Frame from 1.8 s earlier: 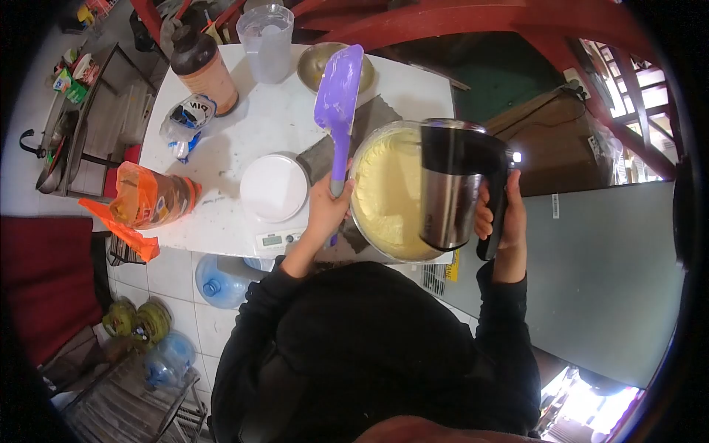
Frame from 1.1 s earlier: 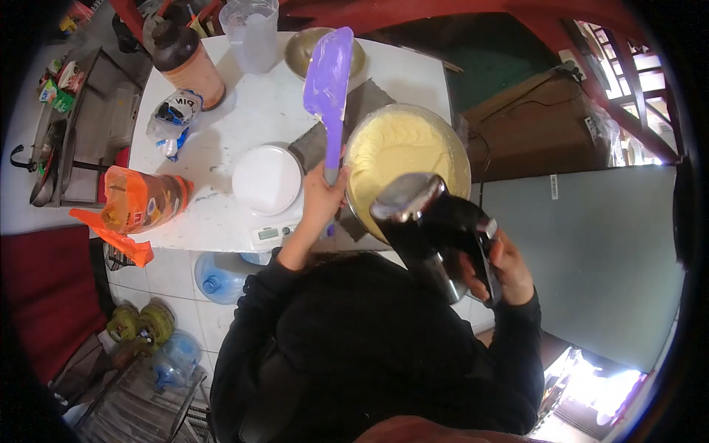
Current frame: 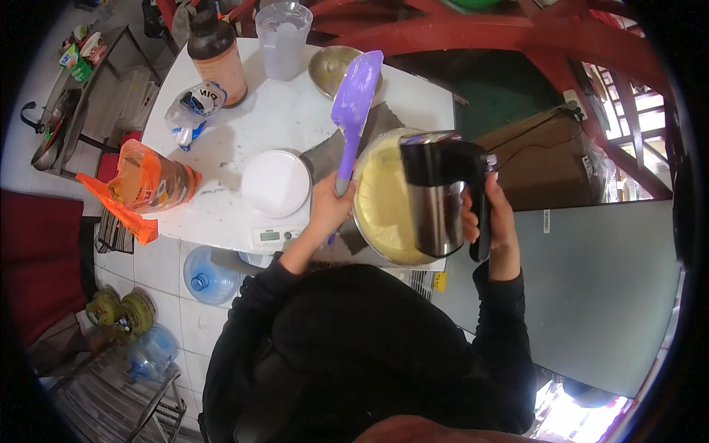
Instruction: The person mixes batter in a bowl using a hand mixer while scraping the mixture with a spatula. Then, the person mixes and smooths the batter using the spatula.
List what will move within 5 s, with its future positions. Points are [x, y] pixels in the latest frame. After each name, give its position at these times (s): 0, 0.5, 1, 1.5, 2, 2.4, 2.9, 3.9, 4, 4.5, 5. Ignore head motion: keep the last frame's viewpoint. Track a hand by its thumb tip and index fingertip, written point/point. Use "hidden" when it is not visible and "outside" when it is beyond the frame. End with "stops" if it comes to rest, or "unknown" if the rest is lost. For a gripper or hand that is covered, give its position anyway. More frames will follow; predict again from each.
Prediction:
black and steel hand mixer: [441, 186] [462, 252] [451, 194] [430, 244] [467, 222] [433, 222] [448, 251] [423, 234] [426, 205] [459, 255] [464, 200]
right hand: [494, 174]/[471, 202] [510, 241]/[490, 267] [497, 177]/[479, 203] [484, 239]/[461, 260] [516, 211]/[495, 235] [491, 205]/[467, 235] [492, 248]/[475, 267] [488, 234]/[460, 254] [487, 203]/[458, 225] [506, 248]/[488, 269] [514, 196]/[489, 215]

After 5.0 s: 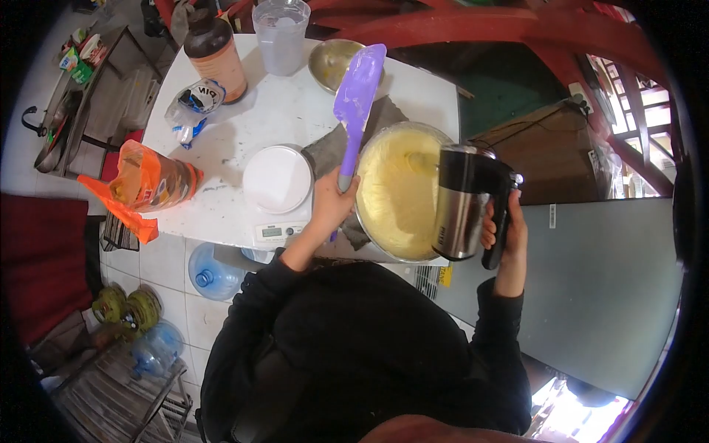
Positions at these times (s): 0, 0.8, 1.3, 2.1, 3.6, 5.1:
black and steel hand mixer: [468, 195] [465, 207] [448, 212] [434, 197] [431, 208] [449, 218]
right hand: [518, 192]/[493, 210] [512, 196]/[490, 221] [497, 198]/[478, 225] [485, 181]/[464, 209] [495, 201]/[463, 227] [501, 204]/[479, 232]

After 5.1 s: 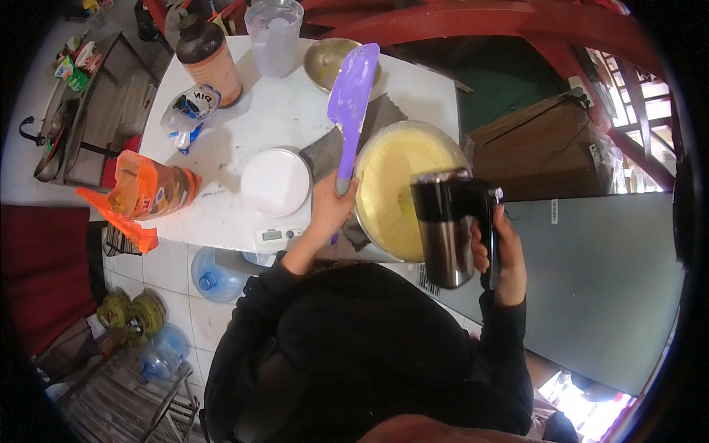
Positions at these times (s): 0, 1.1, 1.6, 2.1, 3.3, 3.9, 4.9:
black and steel hand mixer: [450, 219] [464, 203] [444, 252] [459, 253] [502, 260] [501, 119] [469, 102]
purple spatula: [350, 130] [352, 130] [351, 130] [351, 131] [350, 133] [314, 144] [309, 175]
left hand: [357, 180]/[355, 163] [358, 179]/[355, 164] [359, 179]/[355, 164] [359, 180]/[355, 165] [358, 181]/[356, 164] [343, 187]/[330, 171] [368, 219]/[364, 206]
right hand: [502, 205]/[480, 233] [514, 190]/[492, 215] [503, 239]/[479, 264] [520, 243]/[493, 269] [534, 274]/[544, 255] [508, 149]/[515, 144] [519, 163]/[529, 153]

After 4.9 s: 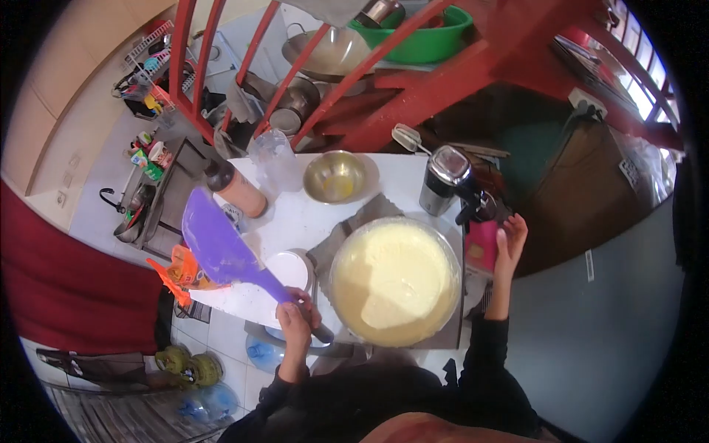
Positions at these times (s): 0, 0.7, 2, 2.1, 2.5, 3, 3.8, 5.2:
purple spatula: [250, 271] [434, 266] [376, 253] [360, 246] [374, 210] [427, 230] [443, 312] [330, 304]
left hand: [287, 301]/[303, 294] [276, 287]/[292, 281] [320, 243]/[327, 234] [332, 240]/[341, 232] [340, 245]/[346, 234] [338, 254]/[343, 238] [335, 277]/[333, 270] [331, 288]/[333, 280]
right hand: [498, 231]/[517, 215] [437, 300]/[441, 294] [401, 257]/[383, 251] [378, 245]/[363, 244] [391, 207]/[376, 207] [441, 233]/[438, 225] [448, 324]/[456, 314] [331, 303]/[325, 304]

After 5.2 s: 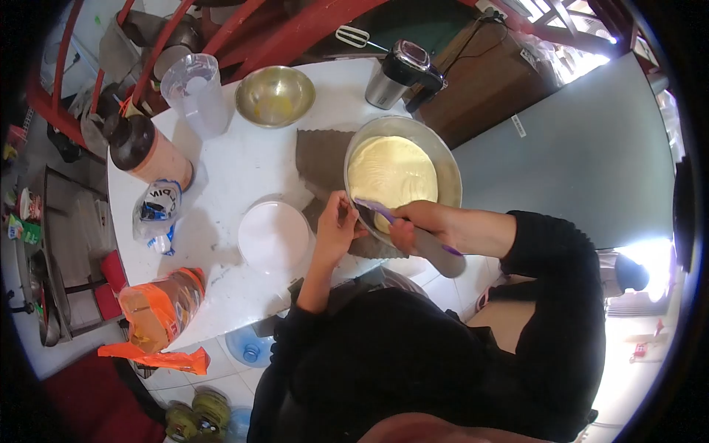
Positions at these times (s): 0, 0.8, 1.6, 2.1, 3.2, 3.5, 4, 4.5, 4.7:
purple spatula: [392, 219] [465, 198] [437, 274] [437, 265] [435, 275] [445, 275] [448, 258] [457, 259] [464, 257]
large metal bowl of batter: [402, 181] [428, 182] [455, 213] [457, 215] [441, 207] [441, 207] [438, 205] [445, 209] [445, 209]
left hand: [357, 210]/[354, 201] [364, 219]/[357, 209] [366, 215]/[356, 202] [361, 217]/[352, 204] [346, 209]/[334, 198] [345, 208]/[332, 197] [341, 203]/[330, 194] [374, 202]/[363, 193] [376, 203]/[365, 194]
right hand: [389, 219]/[389, 222] [485, 200]/[477, 203] [436, 285]/[422, 276] [438, 275]/[422, 274] [436, 296]/[421, 279] [445, 294]/[431, 282] [446, 281]/[442, 266] [454, 282]/[450, 269] [461, 281]/[458, 267]

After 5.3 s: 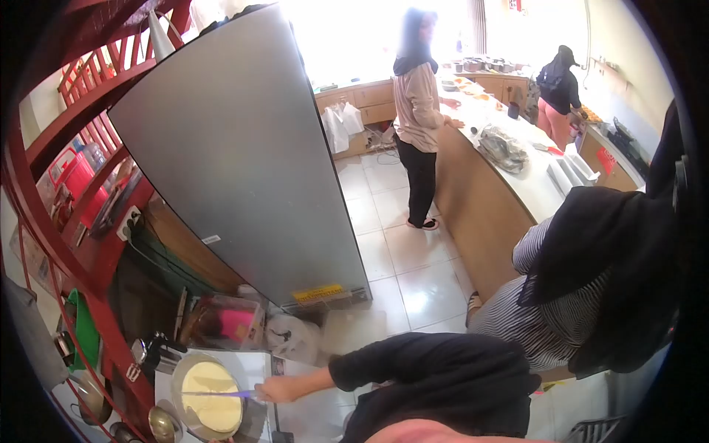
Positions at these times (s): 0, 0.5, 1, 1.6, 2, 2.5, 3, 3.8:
purple spatula: [243, 394] [237, 394] [238, 391] [243, 397] [240, 395] [240, 394] [237, 392] [222, 390]
left hand: [216, 420]/[213, 419] [211, 427]/[207, 427] [209, 434]/[207, 433] [214, 422]/[211, 421] [219, 409]/[216, 407] [217, 399]/[214, 397] [212, 409]/[209, 406] [205, 425]/[204, 424]
right hand: [260, 399]/[262, 391] [259, 398]/[260, 389] [260, 396]/[260, 389] [262, 403]/[265, 393] [260, 404]/[261, 394] [259, 402]/[263, 393] [257, 401]/[262, 393] [241, 402]/[249, 395]

